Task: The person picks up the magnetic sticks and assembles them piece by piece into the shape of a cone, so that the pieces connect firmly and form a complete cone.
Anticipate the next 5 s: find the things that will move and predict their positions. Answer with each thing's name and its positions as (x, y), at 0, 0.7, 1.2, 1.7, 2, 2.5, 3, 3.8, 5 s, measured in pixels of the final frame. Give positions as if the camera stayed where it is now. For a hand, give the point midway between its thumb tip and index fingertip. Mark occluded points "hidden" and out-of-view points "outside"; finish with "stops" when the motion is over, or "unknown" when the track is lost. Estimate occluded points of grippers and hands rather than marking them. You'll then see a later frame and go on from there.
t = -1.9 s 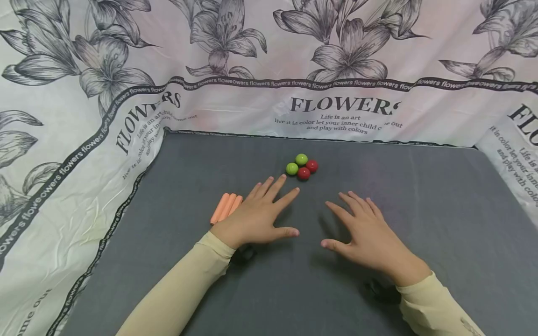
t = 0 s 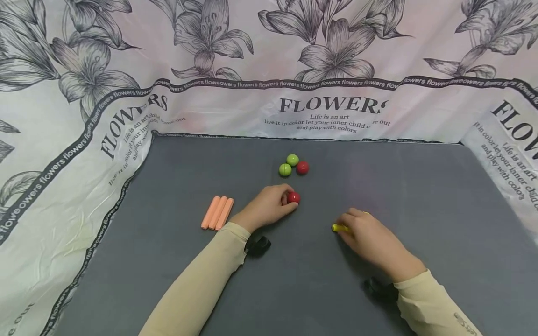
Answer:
red magnetic ball: (293, 198) (295, 217) (297, 216) (296, 216) (298, 218) (298, 221) (303, 227) (309, 238) (296, 233)
curved yellow magnetic stick: (340, 228) (311, 222) (311, 231) (302, 238) (288, 237) (290, 233) (291, 230) (297, 238) hidden
curved yellow magnetic stick: hidden (361, 221) (361, 221) (361, 221) (358, 220) (354, 218) (349, 223) (325, 231) (313, 230)
left hand: (300, 200) (300, 218) (303, 215) (302, 216) (304, 215) (306, 222) (308, 228) (315, 238) (314, 234)
right hand: (340, 231) (310, 223) (312, 224) (308, 227) (326, 219) (352, 208) (343, 214) (329, 219) (305, 163)

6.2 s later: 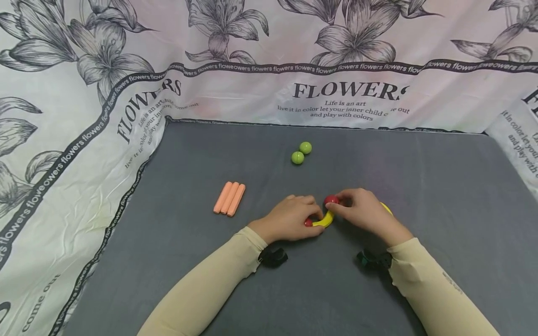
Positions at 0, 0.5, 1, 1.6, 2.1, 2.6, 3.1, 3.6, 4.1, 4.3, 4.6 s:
red magnetic ball: (308, 222) hidden hidden hidden hidden (292, 221) (287, 222) stops
red magnetic ball: (331, 202) (332, 210) (342, 217) (345, 227) (342, 228) (329, 232) (324, 234) stops
green magnetic ball: (298, 158) (298, 158) (298, 158) (298, 158) (298, 158) (298, 158) (298, 158) (298, 158) (296, 162) (298, 173) (302, 185)
curved yellow magnetic stick: hidden (281, 205) (293, 193) (300, 194) (301, 194) (289, 204) stops
curved yellow magnetic stick: (324, 221) (325, 226) (327, 227) (327, 234) (324, 233) (308, 237) (302, 238) stops
curved yellow magnetic stick: (387, 208) (387, 208) (387, 208) (368, 212) (355, 214) (340, 218) (334, 217) stops
left hand: (326, 225) (326, 232) (325, 228) (326, 233) (324, 229) (296, 198) stops
right hand: (333, 204) (339, 209) (379, 202) (361, 203) (351, 205) (338, 208) (331, 197) (307, 161) (299, 164) (300, 174) (303, 188)

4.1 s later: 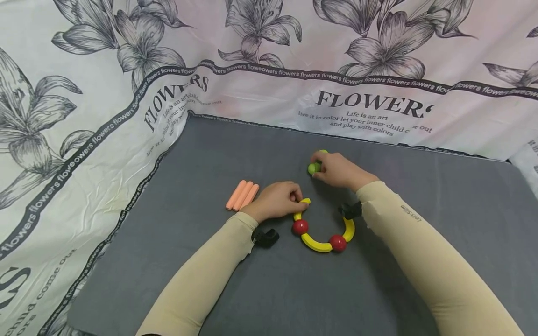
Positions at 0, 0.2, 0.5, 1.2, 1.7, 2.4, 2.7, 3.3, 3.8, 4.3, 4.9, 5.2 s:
red magnetic ball: (301, 227) (301, 227) (301, 227) (301, 227) (301, 227) (297, 227) (296, 228) (295, 228) (294, 231) (293, 236) stops
green magnetic ball: (314, 168) (315, 179) (318, 192) (317, 198) (318, 198) (322, 203) (322, 206) (322, 207) (319, 207) (315, 209) stops
curved yellow magnetic stick: (349, 229) (349, 229) (349, 229) (349, 229) (348, 231) (343, 223) (339, 222) (337, 223) (335, 222) stops
straight peach magnetic stick: (250, 196) (250, 196) (250, 196) (250, 196) (250, 196) (250, 196) (250, 196) (251, 197) (252, 197) (270, 193) (317, 195) (319, 199)
left hand: (308, 205) (307, 205) (307, 204) (307, 204) (309, 204) (313, 207) (314, 209) (302, 192) (259, 190) (273, 197) (325, 196) (327, 201)
right hand: (316, 170) (317, 180) (319, 194) (318, 200) (347, 216) (340, 217) (336, 218) (332, 219) stops

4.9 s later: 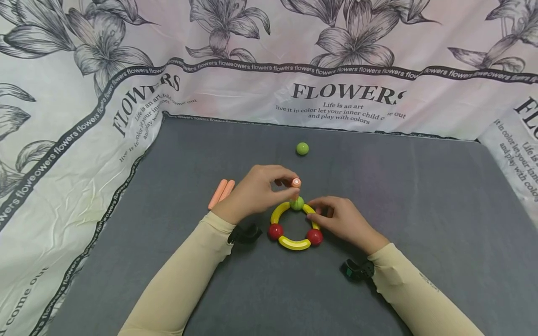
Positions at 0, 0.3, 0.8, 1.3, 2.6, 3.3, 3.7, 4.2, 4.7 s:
red magnetic ball: (275, 231) (275, 230) (275, 230) (274, 225) (277, 212) (276, 212) (279, 210) (280, 197) (285, 198)
red magnetic ball: (314, 237) (313, 236) (314, 236) (305, 249) (303, 241) (303, 240) (303, 240) (274, 232) (268, 229)
green magnetic ball: (297, 203) (296, 203) (296, 204) (306, 212) (312, 206) (312, 205) (313, 206) (309, 219) (307, 226)
curved yellow magnetic stick: (279, 211) (278, 213) (279, 209) (290, 208) (293, 201) (294, 201) (294, 200) (297, 201) (299, 204)
curved yellow magnetic stick: (294, 245) (293, 244) (294, 244) (283, 246) (283, 233) (282, 232) (283, 233) (267, 216) (269, 209)
curved yellow magnetic stick: (312, 216) (311, 215) (312, 215) (314, 234) (316, 227) (316, 228) (316, 227) (294, 235) (288, 238)
straight peach magnetic stick: (295, 189) (298, 193) (299, 193) (308, 202) (314, 195) (315, 195) (315, 194) (310, 207) (308, 213)
straight peach magnetic stick: (227, 191) (227, 191) (227, 191) (227, 191) (256, 190) (279, 197) (280, 196) (285, 185) (290, 189)
left hand: (303, 189) (305, 194) (288, 210) (294, 214) (262, 191) (286, 194) (279, 217) (284, 201) (281, 189)
right hand: (310, 211) (310, 211) (310, 212) (310, 213) (316, 210) (315, 209) (316, 209) (310, 221) (305, 230)

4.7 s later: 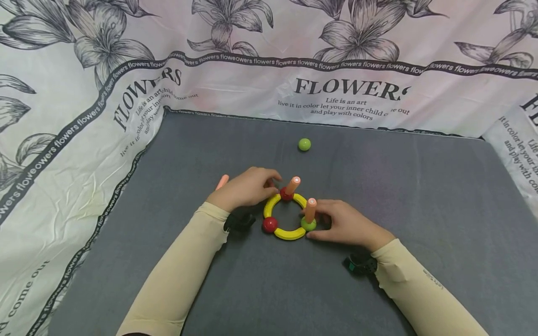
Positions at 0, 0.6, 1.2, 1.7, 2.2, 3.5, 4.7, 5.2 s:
red magnetic ball: (287, 194) (298, 186) (298, 186) (296, 186) (296, 186) (296, 186) (296, 186) hidden
red magnetic ball: (270, 225) (273, 206) stops
green magnetic ball: (304, 145) (304, 145) (304, 145) (304, 145) (304, 145) (317, 156) (301, 175) (296, 179)
curved yellow magnetic stick: (301, 201) (308, 193) (309, 192) (299, 196) stops
curved yellow magnetic stick: (271, 205) (280, 189) (288, 186) stops
curved yellow magnetic stick: (289, 234) (288, 222) stops
straight peach magnetic stick: (293, 186) (304, 177) (304, 177) (302, 176) (302, 176) (302, 176) hidden hidden
straight peach magnetic stick: (222, 183) (218, 191) (279, 191) (275, 190) (271, 193) (264, 194) (271, 191) (271, 192)
left hand: (283, 186) (231, 188) (285, 191) (282, 198) (281, 199) (279, 201) (285, 198) (285, 199)
right hand: (307, 227) (312, 225) (312, 225) (314, 222) (315, 152) (315, 158) (300, 178) (299, 182)

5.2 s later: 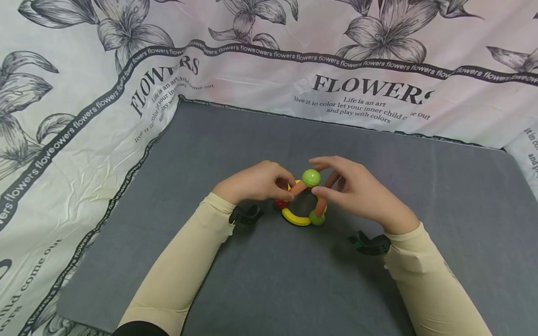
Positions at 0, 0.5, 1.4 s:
right hand: (315, 180) (322, 203) (319, 200)

